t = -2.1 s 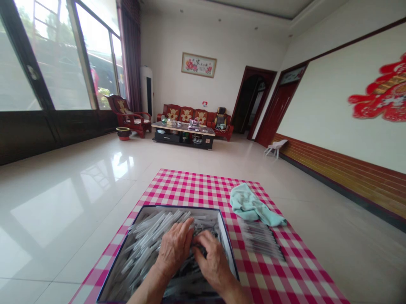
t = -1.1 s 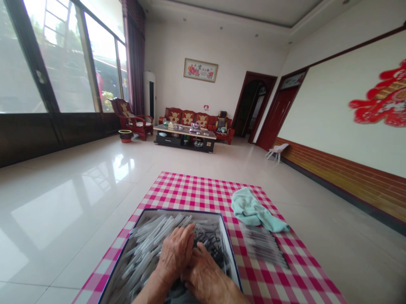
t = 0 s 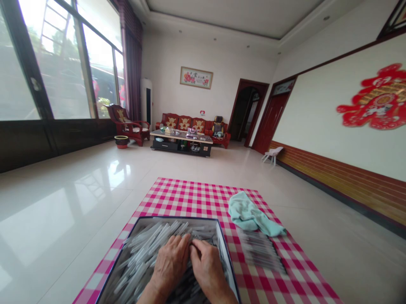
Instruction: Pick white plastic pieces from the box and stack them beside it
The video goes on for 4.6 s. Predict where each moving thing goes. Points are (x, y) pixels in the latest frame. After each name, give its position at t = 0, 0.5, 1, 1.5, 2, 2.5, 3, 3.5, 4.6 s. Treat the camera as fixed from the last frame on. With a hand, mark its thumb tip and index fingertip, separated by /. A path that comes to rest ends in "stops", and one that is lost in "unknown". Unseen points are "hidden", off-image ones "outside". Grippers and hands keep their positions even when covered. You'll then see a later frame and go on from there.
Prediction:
left hand: (187, 243)/(190, 239) (190, 243)/(193, 239) (192, 246)/(195, 244) (191, 246)/(194, 248) (190, 246)/(194, 249) (191, 247)/(195, 251) stops
right hand: (195, 246)/(187, 250) (197, 239)/(195, 240) (196, 240)/(193, 238) (197, 242)/(193, 239) (198, 239)/(195, 243) (202, 237)/(199, 247) (201, 237)/(200, 253) stops

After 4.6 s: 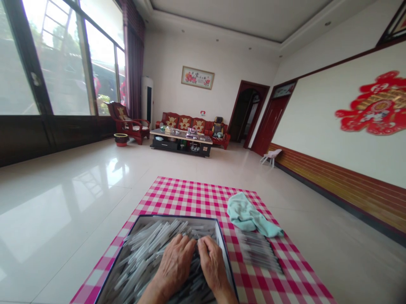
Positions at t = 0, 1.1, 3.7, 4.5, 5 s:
translucent white pen barrel: (197, 241) (198, 242) (187, 226) (193, 231) (196, 235)
left hand: (191, 248)/(195, 251) (191, 247)/(195, 248) (184, 231)/(186, 227) (188, 238)/(194, 228) (191, 243)/(199, 233)

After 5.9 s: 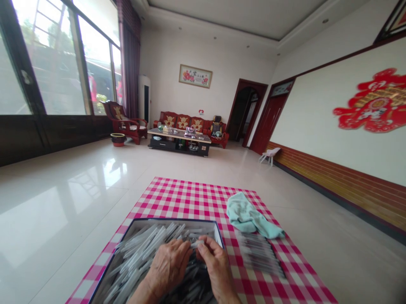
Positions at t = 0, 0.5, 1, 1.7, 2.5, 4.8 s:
translucent white pen barrel: (192, 245) (194, 246) (195, 247) (209, 255) (252, 252) hidden
left hand: (190, 249)/(189, 256) (190, 250)/(191, 256) (193, 252)/(191, 259) (190, 247)/(194, 240) (187, 246)/(195, 237) (173, 233)/(179, 225)
right hand: (198, 242)/(198, 239) (199, 242)/(199, 239) (199, 242)/(195, 247) (211, 235)/(206, 239) (256, 258)/(248, 250) unknown

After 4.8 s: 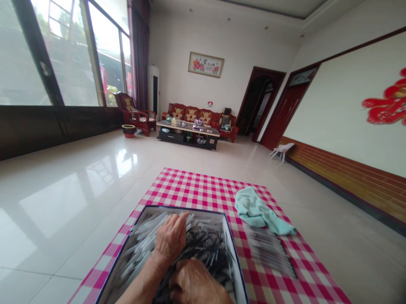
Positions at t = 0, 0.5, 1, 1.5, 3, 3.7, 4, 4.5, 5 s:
translucent white pen barrel: (189, 218) (190, 218) (183, 217) (191, 218) (198, 228) (200, 226) (201, 228) hidden hidden
thin pen refill: hidden hidden hidden hidden (224, 222) (212, 223) (204, 226) hidden hidden
left hand: (183, 221)/(189, 214) (184, 222)/(190, 215) (179, 218)/(184, 210) (191, 228)/(196, 222) (197, 232)/(199, 234) (198, 235)/(204, 224) (196, 234)/(204, 220) (194, 230)/(201, 217) (194, 229)/(200, 218)

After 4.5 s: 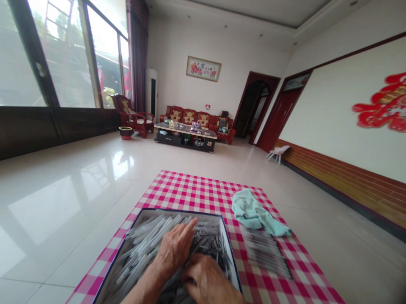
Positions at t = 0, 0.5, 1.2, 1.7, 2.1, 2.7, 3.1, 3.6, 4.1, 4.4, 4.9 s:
left hand: (191, 233)/(198, 219) (191, 232)/(198, 220) (195, 236)/(201, 225) (196, 237)/(201, 228) (196, 238)/(199, 235) (195, 238)/(198, 237) (195, 238)/(198, 238) (195, 238)/(198, 237) (195, 238)/(198, 236) (195, 237)/(200, 231) (188, 232)/(195, 219)
right hand: (190, 281)/(180, 287) (188, 289)/(178, 281) (211, 224)/(210, 221) (211, 226)/(210, 223) (208, 228)/(207, 225) (207, 228)/(205, 227) (207, 228)/(205, 226) (207, 229)/(204, 227) (207, 229)/(205, 227) (215, 226)/(213, 224) (198, 239)/(197, 235)

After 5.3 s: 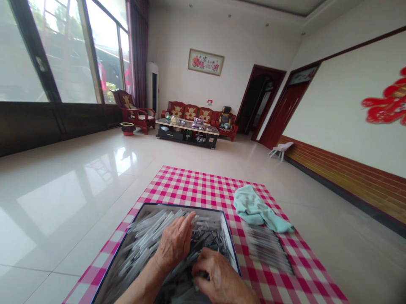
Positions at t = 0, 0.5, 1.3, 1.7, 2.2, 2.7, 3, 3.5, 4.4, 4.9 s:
left hand: (190, 226)/(197, 213) (187, 223)/(193, 211) (187, 223)/(192, 212) (190, 224)/(195, 213) (195, 234)/(202, 222) (197, 236)/(204, 225) (196, 234)/(202, 226) (196, 234)/(202, 229) (198, 238)/(203, 236) (198, 239)/(203, 236)
right hand: (199, 278)/(187, 281) (167, 292)/(160, 303) (167, 290)/(160, 292) (201, 239)/(198, 237) (210, 226)/(208, 220) (207, 227)/(205, 222) (205, 228)/(202, 225) (205, 228)/(201, 230) (208, 226)/(206, 240) (208, 228)/(205, 240)

